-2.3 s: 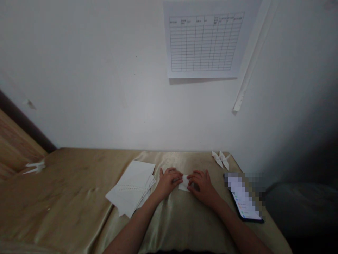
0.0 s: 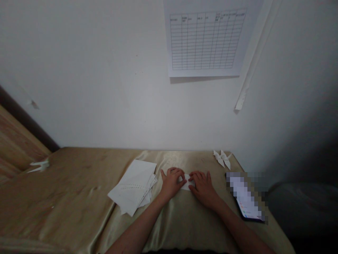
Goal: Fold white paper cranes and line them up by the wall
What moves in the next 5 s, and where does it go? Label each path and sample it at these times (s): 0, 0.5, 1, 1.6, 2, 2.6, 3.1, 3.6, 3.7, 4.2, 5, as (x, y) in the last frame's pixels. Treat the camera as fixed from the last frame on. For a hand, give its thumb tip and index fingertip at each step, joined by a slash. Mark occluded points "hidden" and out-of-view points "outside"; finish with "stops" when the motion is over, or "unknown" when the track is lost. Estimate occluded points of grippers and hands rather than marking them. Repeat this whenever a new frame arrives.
left hand: (185, 181)/(184, 180) (184, 181)/(185, 178) (187, 185)/(185, 179) (182, 180)/(184, 179) (182, 182)/(185, 181) (190, 188)/(186, 180) (193, 191)/(187, 180) (194, 194)/(187, 181) (193, 193)/(186, 181) (186, 187)/(185, 180) (180, 182)/(186, 179)
right hand: (191, 186)/(189, 181) (192, 186)/(189, 181) (190, 185)/(189, 181) (192, 186)/(189, 181) (192, 186)/(189, 181) (198, 185)/(189, 181) stops

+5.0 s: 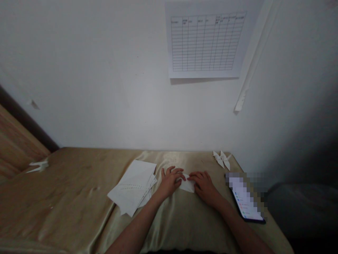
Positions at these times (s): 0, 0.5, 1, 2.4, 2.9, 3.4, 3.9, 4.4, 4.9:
left hand: (179, 183)/(185, 180) (187, 189)/(185, 181) (192, 195)/(187, 181) (182, 179)/(188, 172) (185, 184)/(185, 175) (186, 182)/(185, 168) (182, 175)/(183, 168) (187, 183)/(190, 181) (188, 183)/(191, 180)
right hand: (197, 187)/(188, 180) (197, 186)/(188, 180) (196, 186)/(188, 181) (194, 185)/(191, 176) (194, 184)/(191, 176) (195, 180)/(195, 178) (193, 184)/(196, 181) (198, 179)/(193, 170) (196, 180)/(192, 181)

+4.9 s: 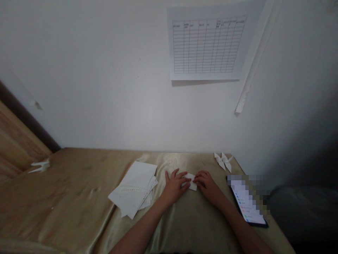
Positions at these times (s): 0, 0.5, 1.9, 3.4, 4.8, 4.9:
left hand: (189, 185)/(192, 182) (188, 187)/(190, 179) (189, 199)/(191, 186) stops

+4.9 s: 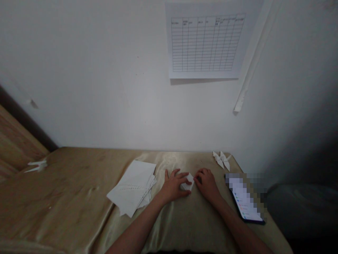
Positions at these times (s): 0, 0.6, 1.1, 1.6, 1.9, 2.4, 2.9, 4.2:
left hand: (190, 196)/(191, 186) (188, 192)/(191, 186) (188, 192)/(192, 185) (189, 191)/(191, 185) (188, 189)/(191, 185) (187, 190)/(191, 185) (187, 190)/(191, 184) (189, 195)/(191, 181)
right hand: (196, 178)/(195, 179) (196, 179)/(195, 179) (195, 182)/(195, 180) (193, 188)/(195, 179) (192, 193)/(195, 180) (196, 181)/(195, 179) (192, 191)/(195, 180) (196, 179)/(194, 177)

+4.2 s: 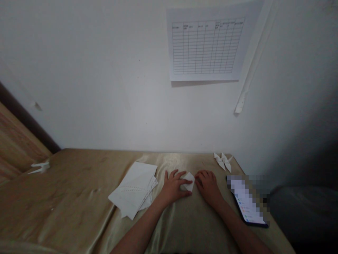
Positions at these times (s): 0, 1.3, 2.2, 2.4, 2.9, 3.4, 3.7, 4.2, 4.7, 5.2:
left hand: (191, 197)/(192, 183) (186, 183)/(186, 182) (186, 183)/(186, 179) (186, 183)/(189, 180) (188, 183)/(189, 181) (188, 184)/(190, 180) stops
right hand: (197, 181)/(195, 179) (192, 188)/(192, 187) (195, 184)/(196, 184) (195, 183)/(196, 184) (194, 182)/(196, 183) (195, 182)/(196, 184) (195, 183)/(196, 184) (192, 183)/(195, 182) (192, 184)/(194, 181) (199, 184)/(199, 185)

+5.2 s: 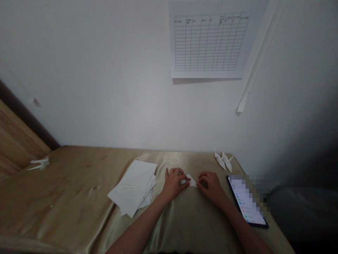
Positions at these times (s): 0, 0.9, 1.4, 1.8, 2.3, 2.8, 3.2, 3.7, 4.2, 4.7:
left hand: (189, 185)/(190, 180) (189, 184)/(190, 180) (189, 183)/(189, 181) (189, 185)/(189, 180) (192, 185)/(189, 180) (187, 184)/(189, 179) (184, 183)/(188, 179) (182, 183)/(187, 176) (183, 182)/(186, 180) (185, 184)/(186, 181)
right hand: (199, 183)/(199, 184) (200, 183)/(197, 184) (199, 184)/(198, 184) (198, 185)/(199, 184) (194, 183)/(197, 182) (199, 186)/(196, 182) (199, 186)/(196, 182) (199, 187)/(196, 182) (198, 186)/(193, 184) (197, 185)/(191, 182)

